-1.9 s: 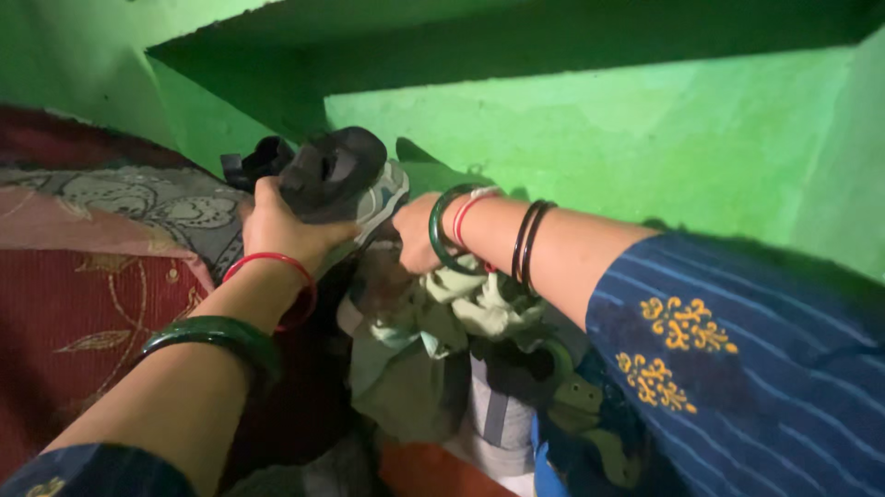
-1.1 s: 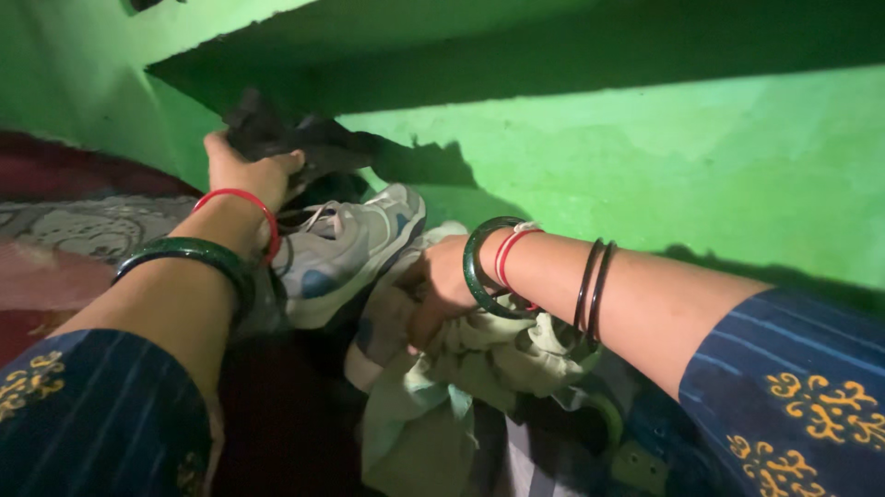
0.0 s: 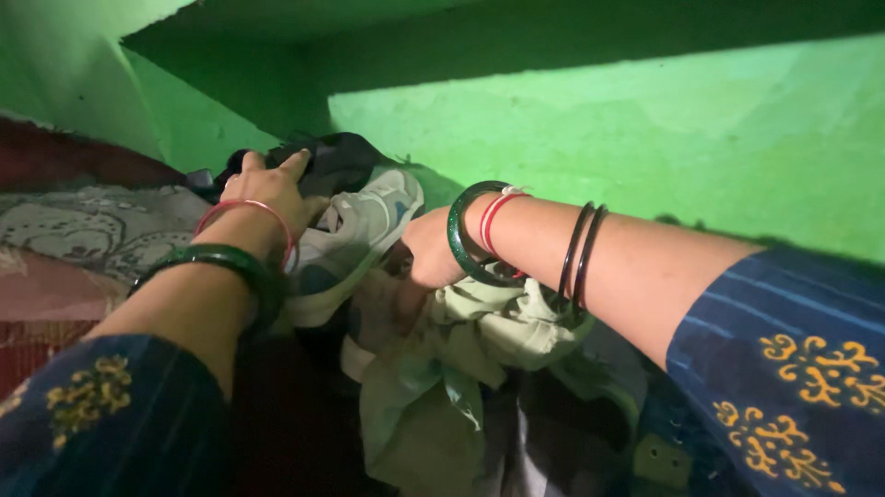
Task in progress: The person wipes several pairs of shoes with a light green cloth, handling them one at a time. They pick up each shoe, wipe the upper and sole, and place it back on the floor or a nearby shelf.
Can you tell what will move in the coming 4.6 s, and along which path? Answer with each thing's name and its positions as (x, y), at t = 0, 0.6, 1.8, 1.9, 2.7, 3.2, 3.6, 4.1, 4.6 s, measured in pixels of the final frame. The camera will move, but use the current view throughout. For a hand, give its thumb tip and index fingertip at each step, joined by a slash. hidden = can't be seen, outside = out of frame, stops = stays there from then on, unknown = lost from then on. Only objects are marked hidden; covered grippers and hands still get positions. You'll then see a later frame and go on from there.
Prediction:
light green cloth: (456, 352) (435, 314) outside outside outside outside outside outside outside
black shoe: (329, 163) (318, 120) hidden hidden hidden hidden hidden hidden hidden
left hand: (327, 207)/(305, 153) (356, 216)/(366, 180) unknown
right hand: (418, 286)/(431, 266) (436, 225)/(434, 224) outside outside outside outside outside outside outside

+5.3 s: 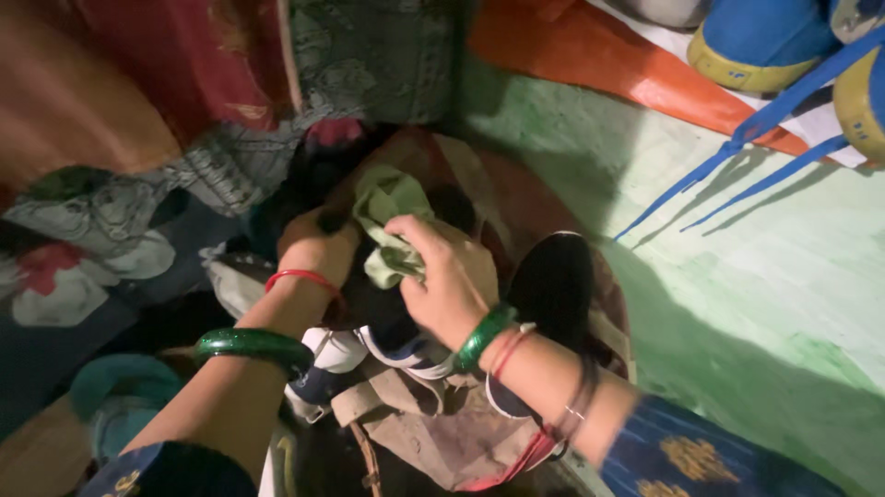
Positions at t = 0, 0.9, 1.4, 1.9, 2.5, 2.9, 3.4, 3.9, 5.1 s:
light green cloth: (390, 224) (406, 196) (391, 204) (387, 204) (426, 191) (502, 216) (454, 7) (427, 142) (401, 178)
dark grey shoe: (362, 283) (396, 260) (383, 264) (368, 262) (414, 235) (449, 189) (446, 192) (472, 273) (381, 241)
left hand: (358, 215)/(347, 211) (366, 232)/(345, 227) (346, 231)/(334, 241) (330, 232)/(324, 240) (406, 278)/(399, 249) (415, 240)/(419, 181) (445, 196)/(379, 159) (423, 236)/(374, 155) (364, 137)/(377, 152)
right hand: (411, 269)/(394, 233) (456, 232)/(464, 236) (435, 228)/(433, 225) (443, 238)/(438, 248) (457, 222)/(458, 210) (513, 175)/(524, 201) (486, 84)/(475, 38) (477, 111)/(472, 107) (408, 236)/(422, 176)

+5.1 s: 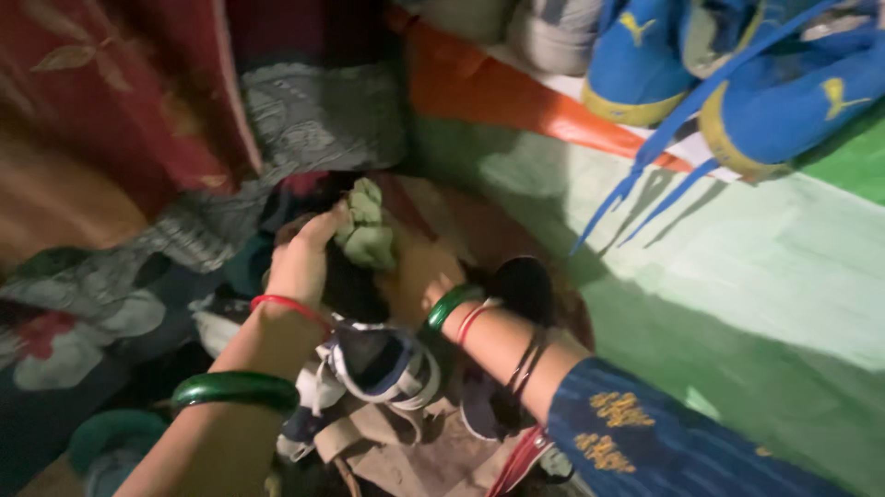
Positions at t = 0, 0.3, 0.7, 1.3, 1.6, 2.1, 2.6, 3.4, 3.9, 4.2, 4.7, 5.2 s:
light green cloth: (366, 228) (332, 226) (352, 226) (381, 275) (400, 240) (407, 239) (416, 255) (400, 218) (382, 216) (425, 235) (446, 241) (401, 188)
dark grey shoe: (348, 283) (351, 304) (355, 287) (347, 259) (351, 268) (366, 277) (370, 272) (404, 278) (389, 294) (393, 280) (400, 273) (414, 286)
left hand: (327, 202)/(343, 209) (317, 207)/(336, 212) (314, 192)/(336, 198) (342, 196)/(331, 188) (300, 203)/(325, 209) (309, 200)/(347, 202) (311, 206)/(340, 217) (359, 209)/(357, 239) (354, 209)/(352, 223) (335, 216)/(344, 253) (339, 223)/(343, 227) (363, 204)/(378, 203)
right hand: (377, 276)/(386, 224) (364, 274)/(349, 228) (386, 274)/(383, 231) (396, 331)/(384, 296) (424, 272)/(422, 213) (435, 252)/(408, 214) (433, 257)/(411, 227) (421, 248)/(405, 220) (417, 259)/(402, 203) (454, 253)/(434, 220) (465, 259)/(452, 245) (413, 206)/(404, 184)

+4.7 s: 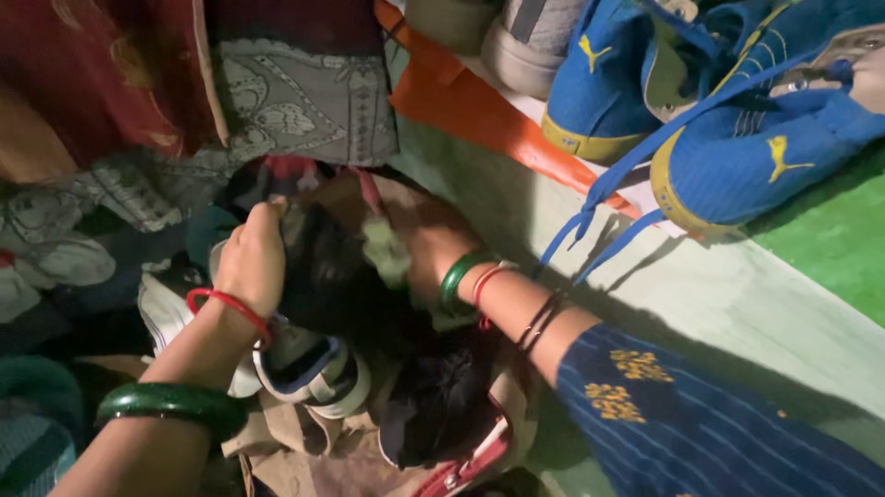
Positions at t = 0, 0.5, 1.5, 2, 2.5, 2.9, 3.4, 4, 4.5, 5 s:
light green cloth: (387, 251) (333, 188) (411, 264) (401, 256) (303, 176) (317, 232) (257, 246) (205, 267) (257, 283) (396, 283)
dark grey shoe: (332, 276) (345, 293) (346, 304) (340, 247) (283, 257) (285, 266) (268, 324) (238, 328) (232, 290) (280, 313)
left hand: (271, 212)/(279, 217) (302, 197)/(323, 199) (323, 184)/(328, 213) (353, 151)/(356, 150) (289, 298)/(272, 188) (287, 302)/(242, 194) (270, 302)/(254, 256) (258, 303)/(256, 268) (262, 334)/(229, 269) (250, 336)/(217, 282)
right hand: (403, 274)/(394, 256) (341, 209)/(340, 184) (411, 258)/(430, 255) (366, 264)/(386, 233) (306, 225)/(332, 190) (345, 282)/(349, 269) (272, 301)/(266, 245) (245, 323)/(227, 266) (287, 328)/(261, 273) (407, 321)/(411, 304)

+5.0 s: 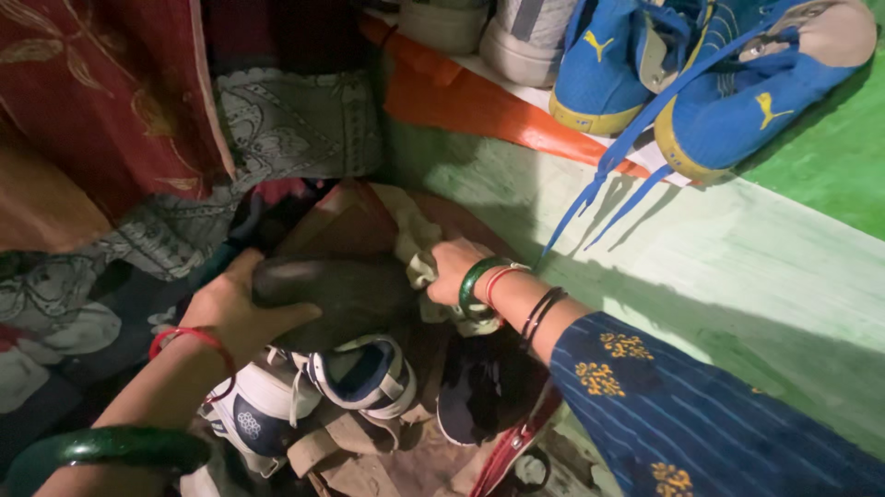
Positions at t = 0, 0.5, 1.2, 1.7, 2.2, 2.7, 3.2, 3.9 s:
light green cloth: (422, 255) (408, 232) (350, 188) (418, 212) (441, 204) (430, 240) (439, 310) (463, 309)
dark grey shoe: (332, 293) (332, 312) (351, 279) (366, 261) (371, 266) (366, 261) (365, 269) (376, 257)
left hand: (312, 314)/(270, 275) (303, 239)/(311, 280) (235, 117)/(306, 145) (343, 213)/(300, 201) (359, 242)/(274, 225) (343, 231)/(256, 197) (346, 229)/(297, 215) (378, 262)/(286, 216)
right hand: (438, 286)/(437, 273) (399, 262)/(407, 230) (415, 252)/(388, 233) (427, 226)/(426, 158) (503, 186)/(465, 171) (421, 195)/(394, 174) (445, 300)/(436, 258) (466, 269)/(466, 247)

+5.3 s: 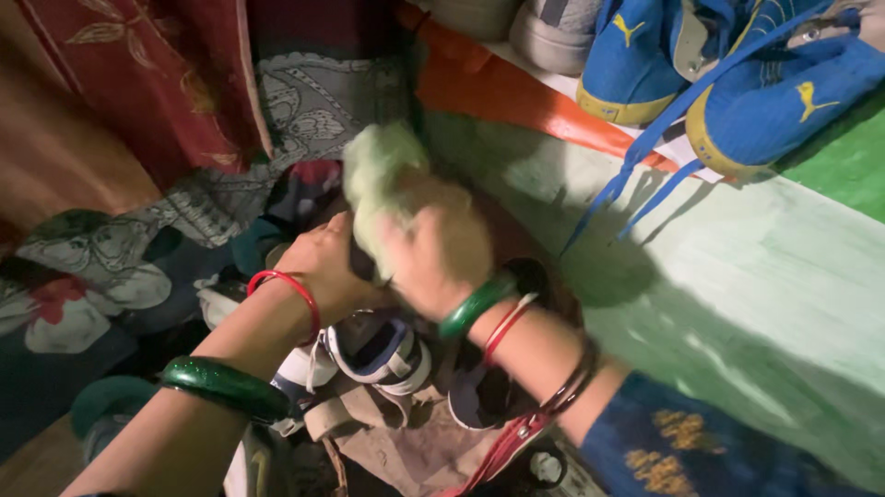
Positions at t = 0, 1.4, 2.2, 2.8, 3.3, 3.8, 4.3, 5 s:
light green cloth: (380, 186) (391, 254) (433, 257) (429, 264) (441, 277) (431, 270) (499, 239) (415, 239)
dark grey shoe: (366, 269) (384, 290) (373, 273) (370, 269) (366, 272) (353, 262) (386, 268) (370, 167)
left hand: (389, 305)/(365, 235) (383, 327)/(371, 255) (367, 310)/(322, 229) (366, 306)/(319, 234) (361, 300)/(317, 226) (353, 296)/(319, 208) (348, 298)/(347, 238) (365, 226)/(339, 190)
right hand: (386, 222)/(403, 188) (408, 275)/(402, 263) (448, 231)/(422, 224) (454, 261)/(429, 233) (467, 274)/(452, 270) (464, 312)/(465, 304) (530, 226)/(516, 221) (454, 134)/(422, 162)

